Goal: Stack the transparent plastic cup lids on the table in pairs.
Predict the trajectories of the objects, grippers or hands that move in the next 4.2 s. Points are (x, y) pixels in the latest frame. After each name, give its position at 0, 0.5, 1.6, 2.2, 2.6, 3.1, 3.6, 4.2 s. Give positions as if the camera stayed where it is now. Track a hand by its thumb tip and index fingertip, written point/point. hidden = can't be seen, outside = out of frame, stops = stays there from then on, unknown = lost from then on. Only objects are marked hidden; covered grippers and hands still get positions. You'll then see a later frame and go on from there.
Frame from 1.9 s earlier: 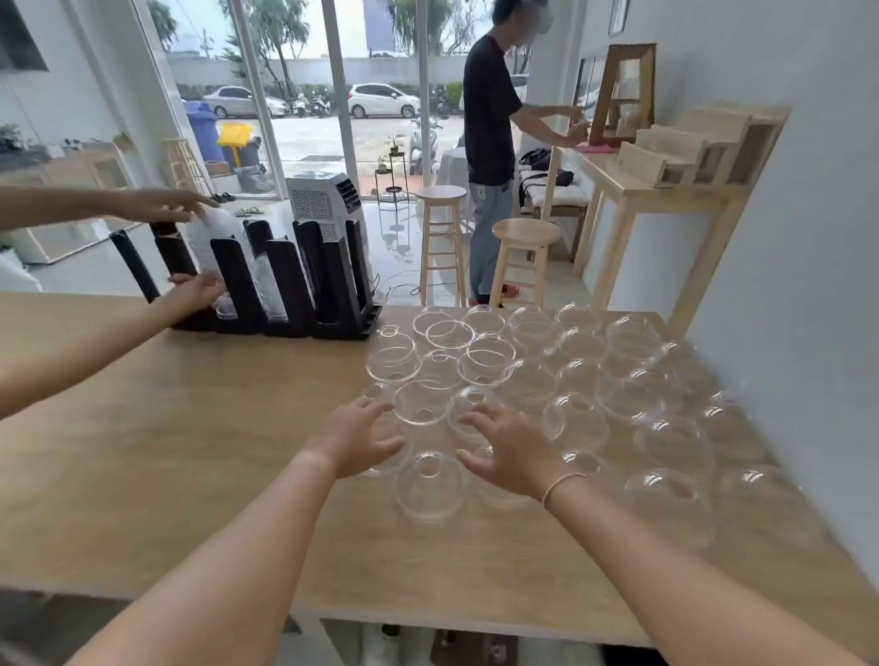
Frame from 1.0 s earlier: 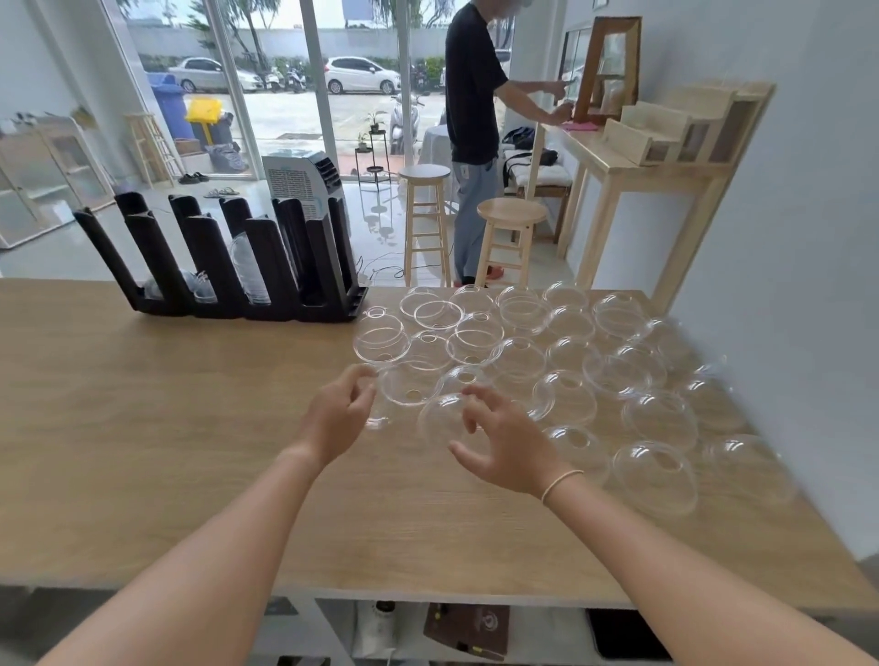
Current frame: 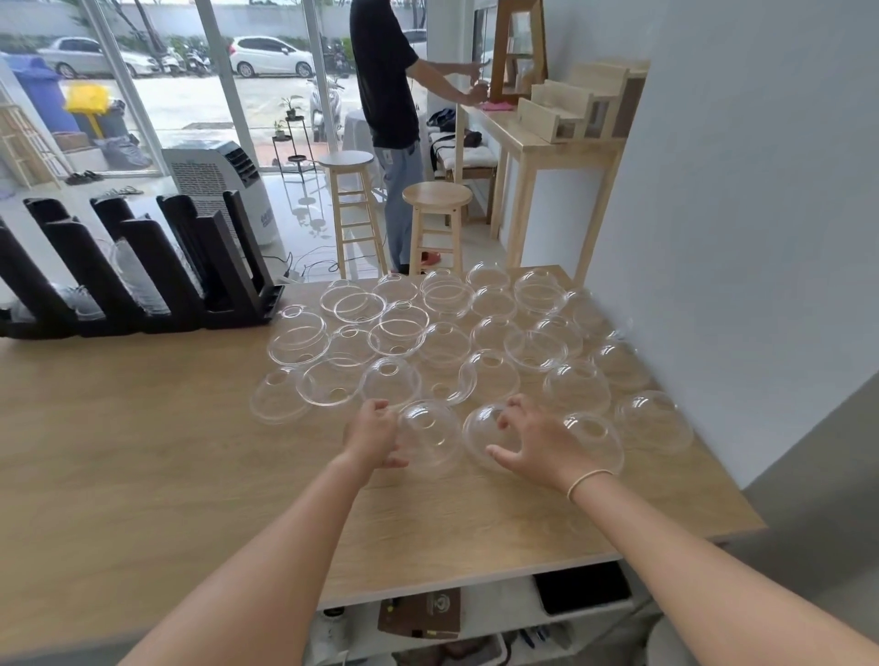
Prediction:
clear dome lid: (494, 434) (477, 440) (472, 448) (472, 448) hidden hidden hidden hidden
clear dome lid: (427, 433) (410, 439) (399, 454) (399, 454) (399, 454) hidden hidden hidden
clear dome lid: (390, 383) (390, 383) (393, 383) (399, 390) (394, 397) (404, 447) (388, 433) (384, 434)
clear dome lid: (445, 380) (445, 380) (448, 388) (469, 381) (480, 432) (472, 437) (455, 427) (458, 427)
left hand: (393, 413)/(390, 401) (419, 422)/(396, 400) (393, 389)/(392, 363) (401, 400)/(396, 387) (409, 392)/(397, 390) (410, 472)/(406, 434) (394, 456)/(384, 439) (325, 406)/(343, 387)
right hand: (488, 449)/(501, 428) (471, 454)/(482, 434) (435, 412)/(436, 416) (504, 382)/(487, 363) (505, 424)/(505, 414) (465, 449)/(471, 405) (446, 444)/(453, 408) (485, 389)/(485, 357)

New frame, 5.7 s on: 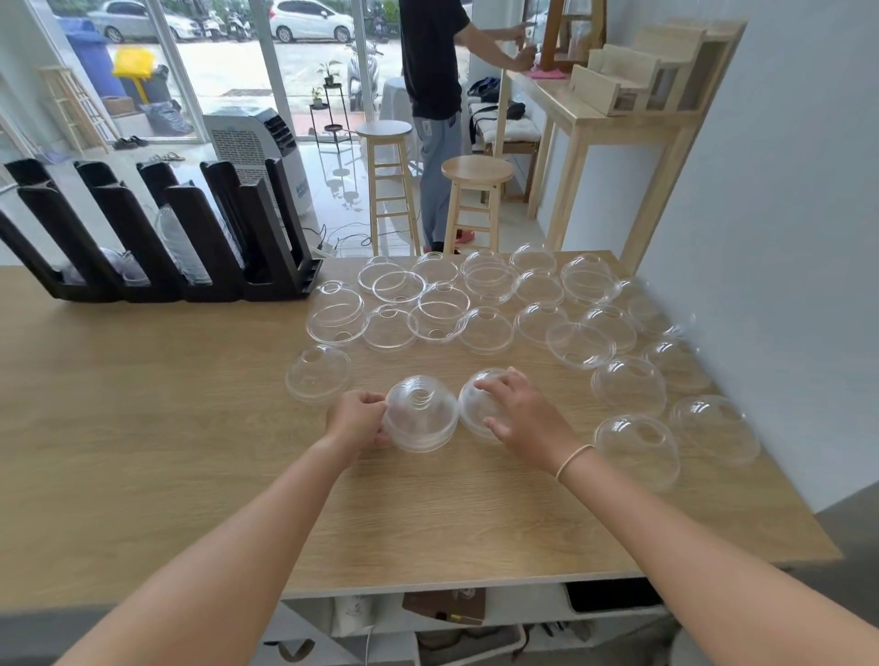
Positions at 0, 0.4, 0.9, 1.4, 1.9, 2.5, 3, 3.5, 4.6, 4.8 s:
clear dome lid: (319, 373) (322, 369) (340, 385) (419, 380) (413, 405) (412, 407) (412, 402) (406, 400) stops
clear dome lid: (636, 452) (636, 452) (631, 442) (570, 411) (494, 400) (497, 399) (496, 396) (489, 394) stops
clear dome lid: (336, 323) (336, 323) (336, 323) (336, 323) (336, 323) (336, 323) (336, 323) (336, 323) (340, 310) (369, 317)
clear dome lid: (438, 319) (438, 319) (438, 319) (438, 319) (438, 319) (438, 319) (438, 319) (438, 319) (446, 317) (477, 321)
left hand: (385, 405)/(389, 402) (331, 364)/(327, 340) (352, 390)/(338, 384) (430, 392)/(403, 390) (427, 411)/(411, 393) (431, 420)/(413, 395) (422, 414)/(408, 401) (426, 384)/(404, 378) (332, 318)/(343, 298) (339, 305)/(343, 283)
right hand: (486, 418)/(475, 380) (517, 413)/(517, 375) (585, 436)/(619, 410) (544, 422)/(566, 395) (473, 402)/(479, 366) (479, 412)/(501, 391) (479, 407)/(497, 383) (463, 383)/(493, 372) (467, 314)/(441, 304) (503, 321)/(495, 295)

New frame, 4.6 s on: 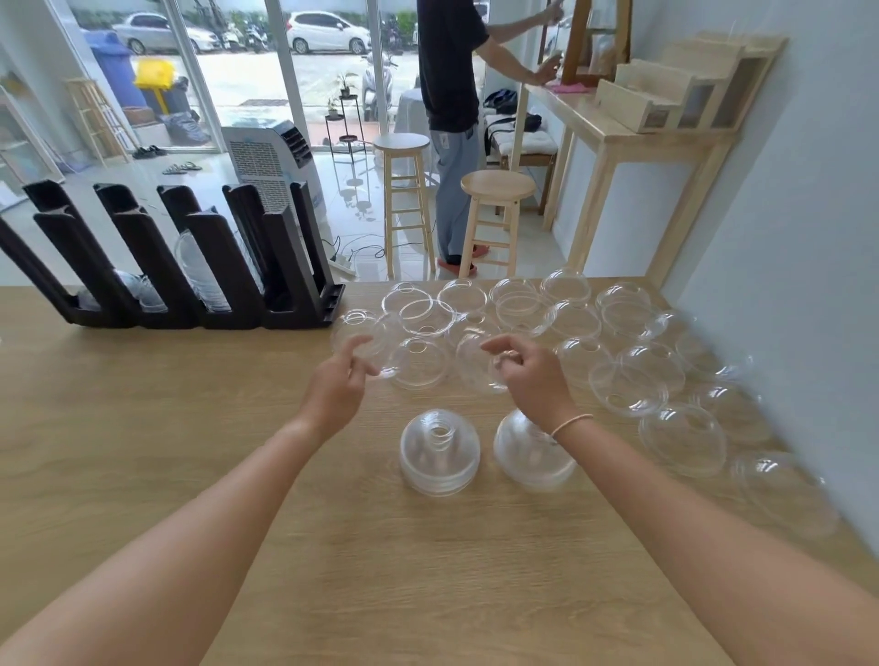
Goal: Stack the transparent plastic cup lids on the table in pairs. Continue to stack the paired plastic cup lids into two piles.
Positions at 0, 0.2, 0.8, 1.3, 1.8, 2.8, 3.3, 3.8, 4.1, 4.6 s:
clear dome lid: (371, 350) (402, 359) (436, 436) (444, 444) (447, 449) (444, 442) (444, 442) (444, 442) hidden hidden
clear dome lid: (485, 360) (521, 367) (545, 429) (540, 437) (537, 435) (549, 436) (549, 436) (549, 436) hidden hidden
clear dome lid: (683, 439) (683, 439) (683, 439) (683, 439) (683, 439) (683, 439) (688, 455) (558, 387) (454, 410) (448, 437)
clear dome lid: (783, 492) (783, 492) (783, 492) (783, 492) (783, 492) (783, 492) (787, 502) (653, 418) (545, 423) (531, 434)
left hand: (363, 359)/(374, 336) (372, 349)/(375, 323) (401, 442)/(414, 429) (455, 470)/(451, 406) (460, 486)/(446, 428) (680, 467)/(687, 410) (714, 477)/(694, 445) (585, 411)/(561, 397) (477, 427)/(456, 415) (460, 467)/(448, 428)
right hand: (510, 359)/(481, 348) (552, 369)/(544, 341) (588, 436)/(584, 421) (534, 460)/(538, 407) (530, 460)/(537, 410) (747, 485)/(778, 449) (761, 517)/(796, 505) (647, 436)/(665, 407) (529, 440)/(551, 399) (517, 443)/(537, 416)

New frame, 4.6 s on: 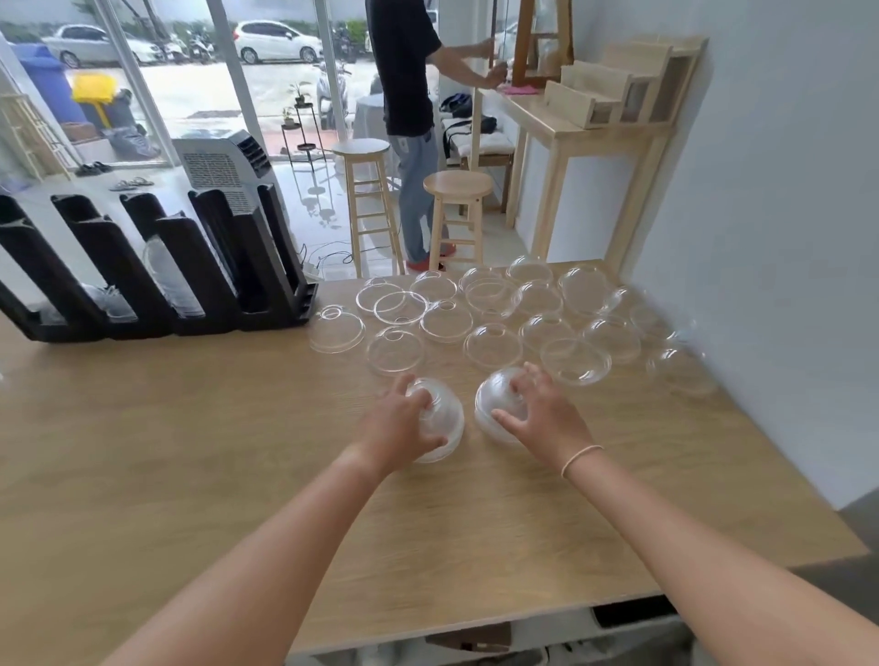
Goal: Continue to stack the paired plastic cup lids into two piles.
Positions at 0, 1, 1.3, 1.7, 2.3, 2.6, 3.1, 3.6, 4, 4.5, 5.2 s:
clear dome lid: (575, 361) (577, 364) (553, 323) (509, 387) (506, 393) (500, 395) (491, 392) (487, 387) (490, 386) (490, 386) hidden
clear dome lid: (394, 350) (396, 350) (397, 352) (389, 324) (429, 400) (432, 403) (425, 400) (419, 397) stops
clear dome lid: (493, 346) (493, 346) (493, 346) (493, 346) (493, 346) (493, 346) (493, 346) (493, 346) (490, 343) (488, 346) (481, 361)
left hand: (444, 440)/(430, 407) (393, 349)/(391, 331) (401, 358)/(397, 337) (400, 334)/(392, 339) (431, 393)/(426, 388) (442, 397)/(437, 389) (442, 398)/(428, 390) (431, 378)/(416, 369) (367, 334)/(353, 320) (339, 330)/(324, 306) (361, 326)/(345, 332)
right hand: (494, 413)/(511, 387) (585, 391)/(567, 383) (579, 330)/(571, 309) (545, 382)/(541, 375) (514, 376)/(522, 344) (495, 407)/(500, 374) (488, 401)/(490, 372) (483, 367)/(489, 337) (492, 332)/(490, 329) (478, 341)/(487, 339) (477, 358)/(488, 355)

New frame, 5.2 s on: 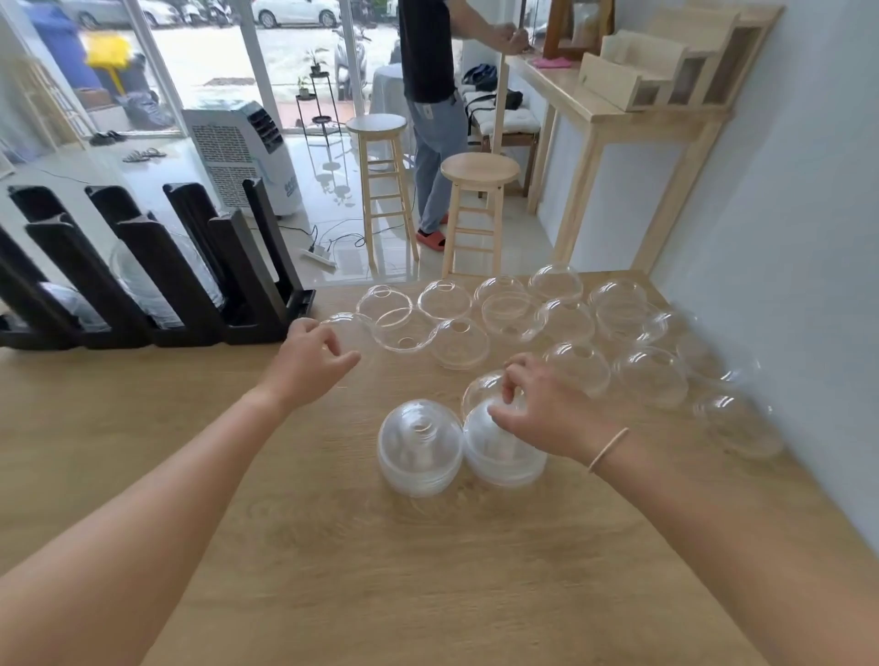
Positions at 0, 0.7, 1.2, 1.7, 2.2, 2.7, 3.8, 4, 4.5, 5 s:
clear dome lid: (343, 342) (426, 431) (433, 420) (432, 419) (432, 419) (432, 419) hidden hidden hidden hidden
clear dome lid: (496, 402) (505, 423) (513, 417) (515, 416) (515, 416) (515, 416) hidden hidden hidden hidden
clear dome lid: (404, 330) (404, 330) (404, 330) (408, 333) (400, 328) (412, 331) (437, 415) stops
clear dome lid: (459, 343) (459, 343) (459, 343) (459, 342) (452, 340) (501, 334) (516, 412) stops
left hand: (357, 353)/(338, 359) (446, 443)/(433, 418) (462, 406)/(440, 396) (402, 345)/(408, 328) (399, 325)/(404, 326) (384, 314)/(395, 303) (456, 435)/(442, 365) (449, 439)/(440, 365) (429, 375)/(414, 318) (400, 313)/(386, 281)
right hand: (491, 407)/(505, 402) (491, 458)/(503, 413) (494, 429)/(515, 390) (466, 341)/(465, 320) (457, 349)/(462, 337) (501, 342)/(524, 339) (500, 400)/(526, 388) (502, 371)/(521, 363) (463, 331)/(474, 320) (440, 308)/(443, 278)

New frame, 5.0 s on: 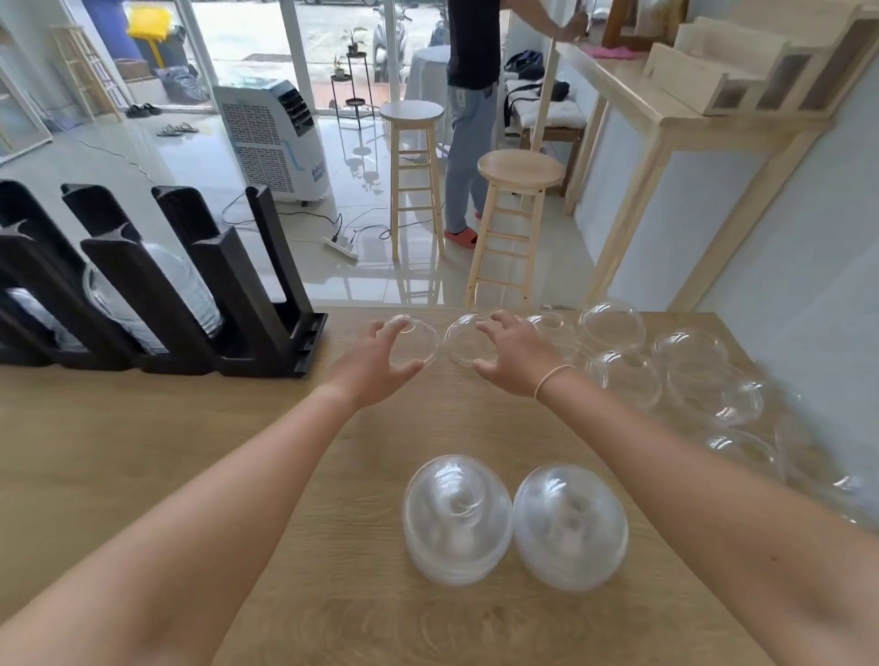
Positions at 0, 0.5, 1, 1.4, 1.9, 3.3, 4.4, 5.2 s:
clear dome lid: (409, 343) (409, 352) (458, 433) (475, 540) (477, 550) (477, 550) hidden hidden
clear dome lid: (474, 341) (472, 354) (544, 455) (577, 533) (582, 539) (582, 539) hidden hidden
clear dome lid: (643, 450) (643, 450) (643, 450) (643, 450) (643, 450) (527, 433) (467, 524) (467, 524)
clear dome lid: (742, 460) (742, 460) (742, 460) (742, 460) (742, 460) (610, 466) (573, 515) (573, 515)
left hand: (422, 362)/(409, 317) (417, 367)/(402, 358) (451, 458)/(436, 442) (489, 545)/(478, 504) (540, 503)/(518, 447) (551, 434)/(521, 427) (579, 461)/(541, 451) (824, 505)/(850, 476)
right hand: (473, 358)/(478, 319) (469, 369)/(481, 353) (553, 479)/(570, 454) (570, 562)/(578, 505) (664, 516)/(674, 468) (625, 495)/(657, 485) (672, 502)/(683, 473) outside/(876, 566)

